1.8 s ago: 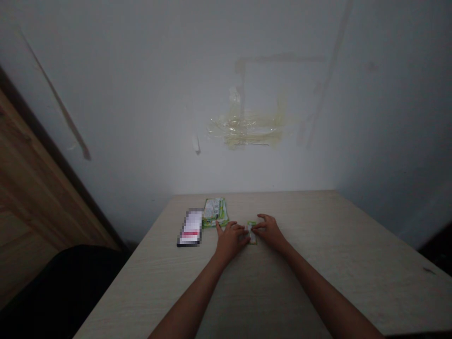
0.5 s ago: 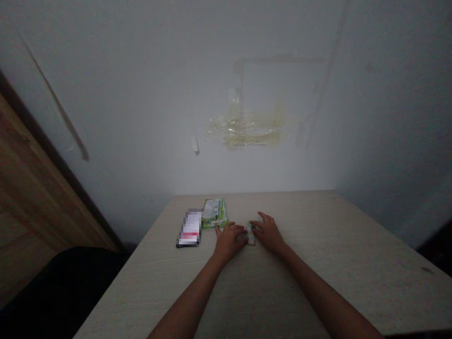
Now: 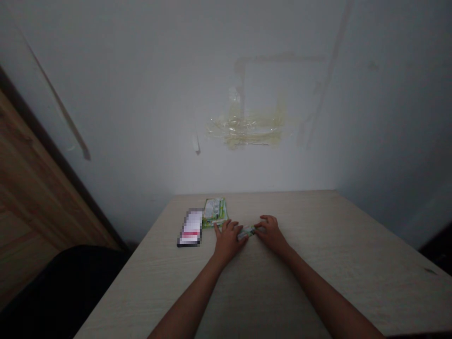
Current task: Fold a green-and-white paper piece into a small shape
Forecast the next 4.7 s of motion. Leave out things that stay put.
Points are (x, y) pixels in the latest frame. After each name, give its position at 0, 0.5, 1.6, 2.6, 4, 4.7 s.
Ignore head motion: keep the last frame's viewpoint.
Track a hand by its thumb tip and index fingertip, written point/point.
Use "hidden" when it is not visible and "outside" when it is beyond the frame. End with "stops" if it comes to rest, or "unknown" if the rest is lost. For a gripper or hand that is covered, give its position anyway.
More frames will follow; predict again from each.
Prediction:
left hand: (247, 237)/(244, 227) (242, 235)/(241, 231) (240, 236)/(239, 231) (239, 230)/(240, 230) (244, 236)/(247, 230) (245, 231)/(247, 230)

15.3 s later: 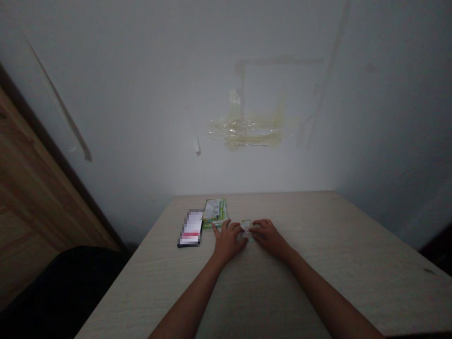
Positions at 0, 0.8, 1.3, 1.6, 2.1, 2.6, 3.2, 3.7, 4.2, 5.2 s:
right hand: (254, 236)/(249, 230) (255, 235)/(250, 234) (259, 232)/(256, 227) stops

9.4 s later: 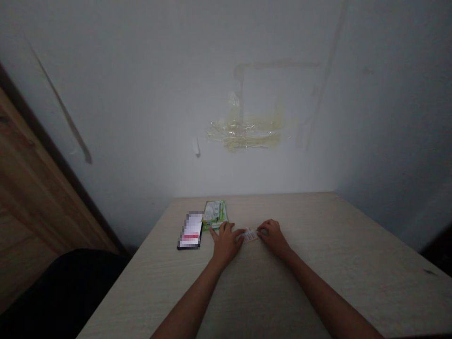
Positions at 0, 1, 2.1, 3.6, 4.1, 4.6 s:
right hand: (259, 233)/(258, 230) (259, 234)/(258, 233) (257, 236)/(254, 235) stops

